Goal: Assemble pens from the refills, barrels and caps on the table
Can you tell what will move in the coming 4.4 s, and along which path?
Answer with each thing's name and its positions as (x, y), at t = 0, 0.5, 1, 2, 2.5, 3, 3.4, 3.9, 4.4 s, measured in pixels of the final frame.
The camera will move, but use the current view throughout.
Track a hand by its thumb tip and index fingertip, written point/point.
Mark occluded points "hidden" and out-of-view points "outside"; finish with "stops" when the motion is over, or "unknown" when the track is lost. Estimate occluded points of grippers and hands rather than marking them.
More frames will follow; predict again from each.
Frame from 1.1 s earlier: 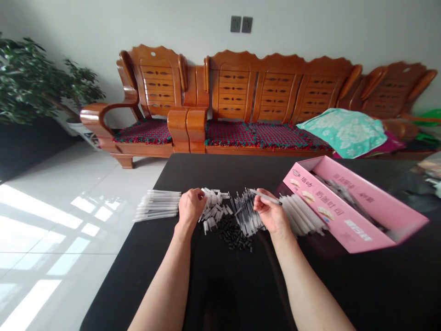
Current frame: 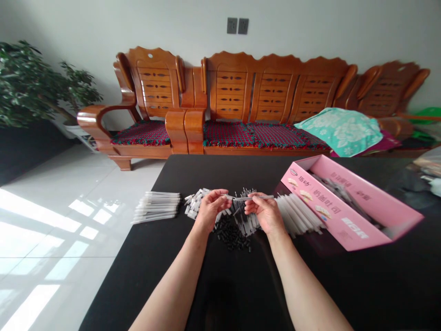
translucent white pen barrel: (254, 198) (251, 199) (250, 200) (210, 180) hidden hidden hidden hidden hidden
white pen cap: (227, 197) (231, 201) (233, 202) (193, 184) hidden hidden hidden hidden hidden
left hand: (229, 196)/(227, 193) (234, 200)/(233, 199) (237, 201)/(233, 205) (191, 181)/(195, 181) unknown
right hand: (254, 197)/(250, 196) (253, 197)/(250, 196) (252, 197)/(249, 197) (254, 194)/(250, 192) (255, 194)/(251, 192) (275, 189)/(271, 189) (276, 201)/(275, 203) (277, 199)/(278, 203) (273, 190)/(275, 193)

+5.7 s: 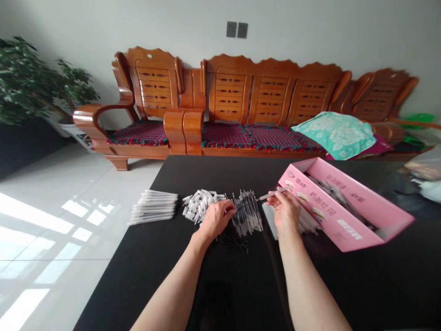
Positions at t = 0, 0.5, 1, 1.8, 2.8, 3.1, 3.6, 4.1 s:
translucent white pen barrel: (273, 193) (255, 198) (261, 196) (258, 197) (253, 198) stops
left hand: (235, 210)/(236, 214) (243, 213)/(242, 208) (227, 207)/(227, 208) (232, 202)/(231, 201) (239, 206)/(235, 208) (239, 206)/(235, 208) (240, 206)/(234, 207) (235, 200)/(236, 211)
right hand: (276, 192)/(278, 189) (257, 197)/(258, 194) (264, 195)/(263, 192) (260, 197)/(259, 193) (255, 197)/(255, 194) stops

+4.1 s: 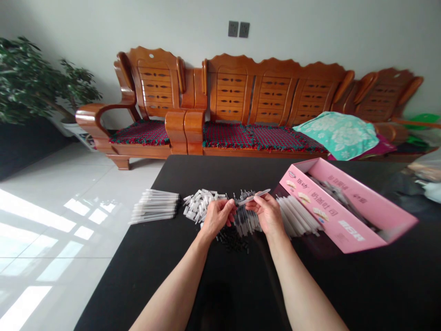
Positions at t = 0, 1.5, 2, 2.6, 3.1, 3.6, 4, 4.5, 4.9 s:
white pen cap: hidden hidden hidden hidden (206, 200) (224, 198) (227, 199) (231, 203) hidden
small black pen tip: hidden hidden hidden (265, 208) (271, 183) hidden hidden hidden hidden
left hand: (236, 199)/(237, 211) (240, 204)/(236, 213) (243, 208)/(237, 212) (211, 197)/(212, 195) (211, 200)/(210, 200) (226, 196)/(223, 194) (229, 199)/(225, 198) (233, 201)/(233, 205) (238, 201)/(236, 204)

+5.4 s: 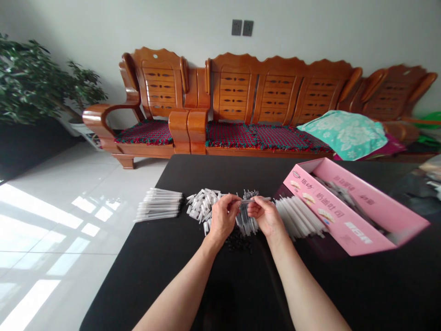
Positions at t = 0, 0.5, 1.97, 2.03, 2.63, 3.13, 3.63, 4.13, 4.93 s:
translucent white pen barrel: (251, 200) (166, 190) (156, 258) (156, 258) (161, 257) (157, 221) stops
translucent white pen barrel: hidden hidden (267, 211) (267, 209) (267, 206) (266, 203) (264, 199) (263, 199) (275, 194)
left hand: (241, 203)/(244, 203) (147, 187)/(151, 183) (207, 190)/(210, 188) (205, 189)/(208, 187) (172, 252)/(174, 251) (169, 220)/(173, 218) (209, 207)/(212, 206) (239, 209)/(237, 211) (230, 209)/(233, 211)
right hand: (255, 198)/(254, 199) (257, 197)/(252, 195) (268, 202)/(268, 207) (268, 200)/(267, 204) (268, 198)/(268, 200) (269, 195)/(269, 199) (268, 195)/(268, 197) (266, 195)/(267, 197) (279, 194)/(280, 192)

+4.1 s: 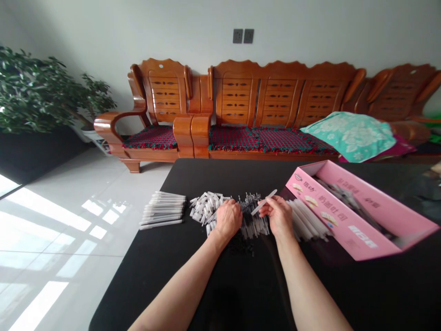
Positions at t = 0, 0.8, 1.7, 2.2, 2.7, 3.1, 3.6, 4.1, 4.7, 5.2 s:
translucent white pen barrel: (264, 202) (277, 197) (270, 198) (253, 207) (263, 206) (261, 206) (263, 203) (262, 202) (259, 203) (257, 203)
thin pen refill: hidden hidden (238, 215) (248, 218) hidden hidden hidden hidden hidden hidden
left hand: (241, 212)/(239, 214) (232, 212)/(235, 214) (233, 213)/(237, 214) (246, 220)/(243, 215) (231, 212)/(234, 210) (234, 219)/(231, 220) (236, 220)/(239, 220) (241, 212)/(242, 210) (238, 210)/(236, 210) (240, 210)/(237, 212)
right hand: (268, 198)/(268, 200) (280, 197)/(281, 195) (271, 198)/(275, 196) (258, 203)/(260, 190) (265, 201)/(263, 198) (264, 202)/(262, 198) (266, 200)/(269, 188) (264, 201)/(263, 196) (262, 202)/(263, 199) (260, 203)/(262, 200)

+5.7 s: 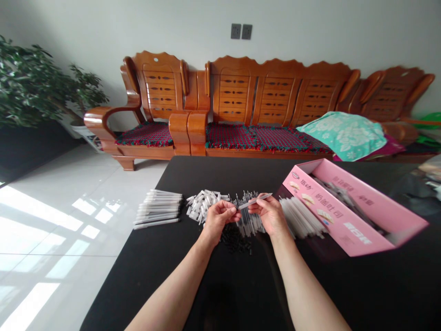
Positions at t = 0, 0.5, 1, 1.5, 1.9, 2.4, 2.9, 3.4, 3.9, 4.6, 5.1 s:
small black pen tip: (237, 208) (236, 208) hidden hidden hidden hidden hidden hidden hidden (273, 207) (275, 191)
left hand: (238, 207)/(234, 209) (238, 207)/(234, 208) (238, 207)/(233, 209) (235, 204)/(234, 213) (235, 204)/(235, 211) (235, 205)/(235, 214) (239, 208)/(236, 213) (239, 208)/(236, 214) (216, 195)/(217, 195) (232, 213)/(234, 212) (227, 198)/(228, 192)

